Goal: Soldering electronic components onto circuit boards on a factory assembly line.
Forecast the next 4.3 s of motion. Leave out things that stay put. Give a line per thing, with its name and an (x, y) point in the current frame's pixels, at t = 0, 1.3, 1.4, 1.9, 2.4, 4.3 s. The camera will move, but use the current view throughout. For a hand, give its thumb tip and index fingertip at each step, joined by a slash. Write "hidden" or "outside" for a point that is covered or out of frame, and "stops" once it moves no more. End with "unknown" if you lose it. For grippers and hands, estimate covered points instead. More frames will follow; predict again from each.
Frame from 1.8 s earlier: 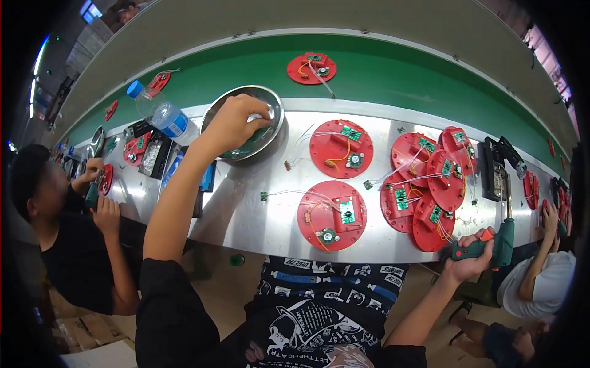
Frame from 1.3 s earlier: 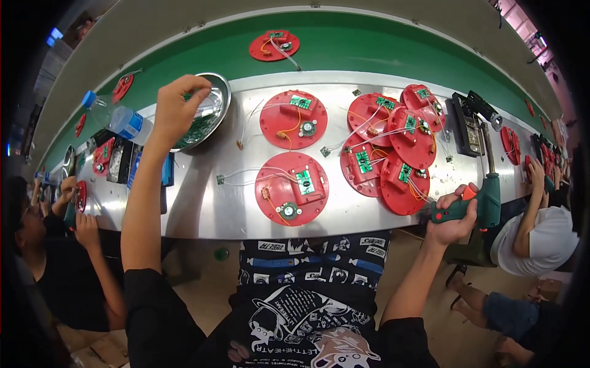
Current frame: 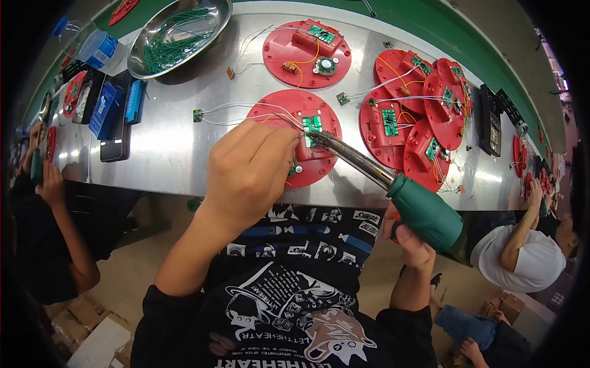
green soldering gun: (419, 210) (423, 202) (426, 201) (422, 207) (442, 205) (419, 208)
right hand: (388, 231)/(391, 212) (400, 229)/(399, 183) (402, 230)/(400, 184) (392, 226)/(393, 201) (416, 229)/(406, 187) (390, 227)/(391, 205)

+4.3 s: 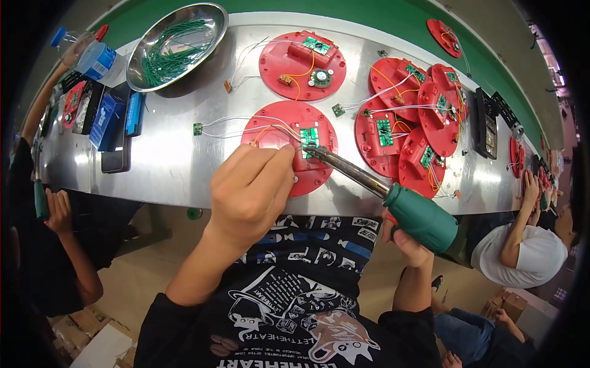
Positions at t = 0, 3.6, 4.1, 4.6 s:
green soldering gun: (417, 215) (473, 165) (472, 166) (475, 183)
right hand: (388, 234)/(388, 213) (465, 163)/(461, 151) (464, 163)/(463, 154) (459, 181)/(456, 175)

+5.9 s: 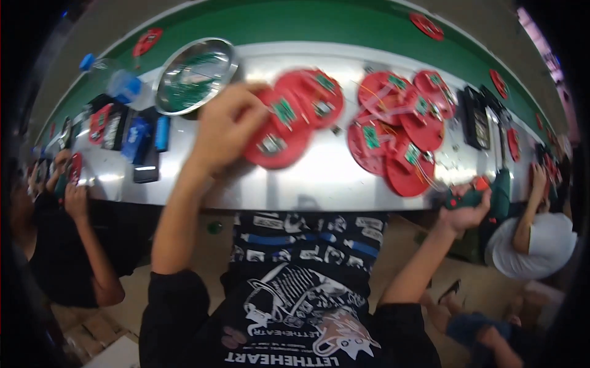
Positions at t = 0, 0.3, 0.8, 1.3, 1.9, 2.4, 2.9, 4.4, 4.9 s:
green soldering gun: (498, 195) (498, 188) (497, 190) (498, 190) (428, 230) (397, 226) stops
red disc with circuit board: (275, 131) (273, 148) (292, 158) stops
short green wire: hidden hidden hidden (209, 65) (288, 164) (297, 157) stops
left hand: (266, 116)/(264, 112) (255, 128)/(256, 124) (237, 86)/(237, 75) (207, 65)/(206, 64) (282, 167)/(281, 161) (285, 164)/(286, 159) (286, 165)/(287, 159) stops
right hand: (488, 196)/(480, 177) (490, 187)/(481, 168) (488, 188)/(480, 171) (490, 190)/(482, 172) (394, 243)/(398, 212) (364, 244)/(370, 229) (369, 243)/(375, 222) (367, 244)/(371, 231) (370, 244)/(374, 223)

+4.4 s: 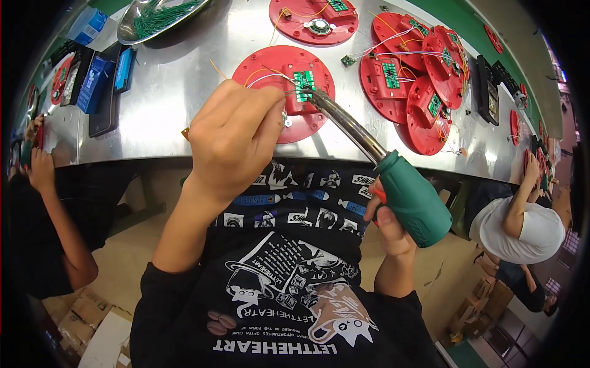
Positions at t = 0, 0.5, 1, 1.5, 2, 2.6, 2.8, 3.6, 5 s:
green soldering gun: (410, 195) (412, 192) (428, 198) (493, 183) (506, 175) (500, 172) (502, 171) (504, 168) (419, 191)
red disc with circuit board: (286, 92) (286, 92) (286, 92) (289, 92) outside outside outside outside outside
short green wire: hidden hidden hidden hidden hidden hidden hidden outside (302, 85)
left hand: (276, 102)/(281, 91) (278, 102)/(285, 93) (279, 102)/(284, 94) (277, 104)/(281, 87) outside outside outside outside (284, 97)/(286, 88)
right hand: (373, 210)/(377, 193) (376, 209)/(381, 183) (397, 213)/(393, 173) (473, 184)/(468, 155) (498, 171)/(491, 150) (492, 166)/(488, 152) (493, 160)/(488, 145) (496, 164)/(490, 145) (384, 207)/(389, 187)

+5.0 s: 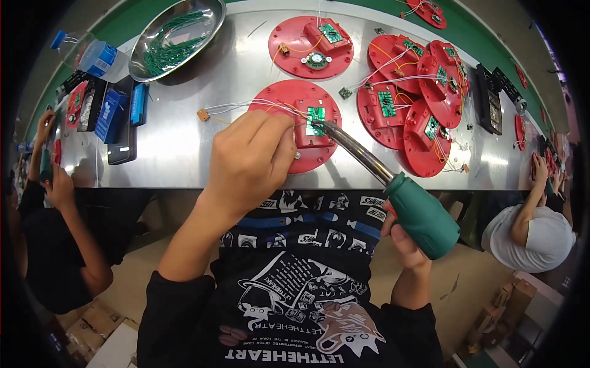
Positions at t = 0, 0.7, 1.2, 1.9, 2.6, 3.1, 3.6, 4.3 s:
green soldering gun: (419, 212) (423, 211) (443, 212) (426, 205) (447, 211) (447, 212) (435, 217) (424, 205)
right hand: (386, 228)/(390, 209) (387, 228)/(391, 212) (407, 230)/(409, 183) (396, 228)/(396, 195) (415, 229)/(411, 193) (416, 226)/(413, 191) (401, 229)/(402, 199) (394, 230)/(394, 193)

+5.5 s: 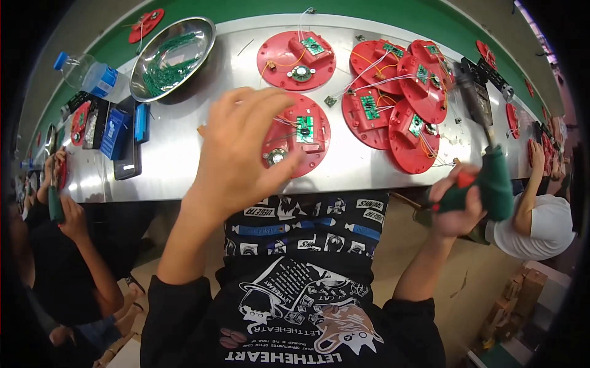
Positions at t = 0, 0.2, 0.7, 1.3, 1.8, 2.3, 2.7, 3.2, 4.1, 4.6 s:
green soldering gun: (494, 184) (508, 164) (499, 155) (501, 154) (500, 154) (499, 178) (401, 183) (398, 174) (420, 162) (401, 168)
red disc with circuit board: (289, 135) (300, 137) outside outside outside outside outside hidden hidden hidden
red disc with circuit board: (296, 61) (296, 61) (297, 63) (268, 109) stops
short green wire: hidden hidden hidden hidden (186, 34) (205, 53) (272, 109) stops
left hand: (290, 145)/(286, 108) (301, 140)/(309, 94) (312, 71)/(312, 43) (190, 59)/(190, 58) (180, 33)/(185, 31) (199, 56)/(202, 54) (261, 118)/(264, 110) unknown
right hand: (475, 191)/(463, 167) (499, 163)/(489, 145) (490, 156)/(478, 142) (492, 155)/(481, 142) (490, 157)/(480, 142) (482, 185)/(469, 158) (373, 203)/(373, 179) (375, 197)/(367, 170) (390, 188)/(387, 152) (374, 193)/(371, 164)

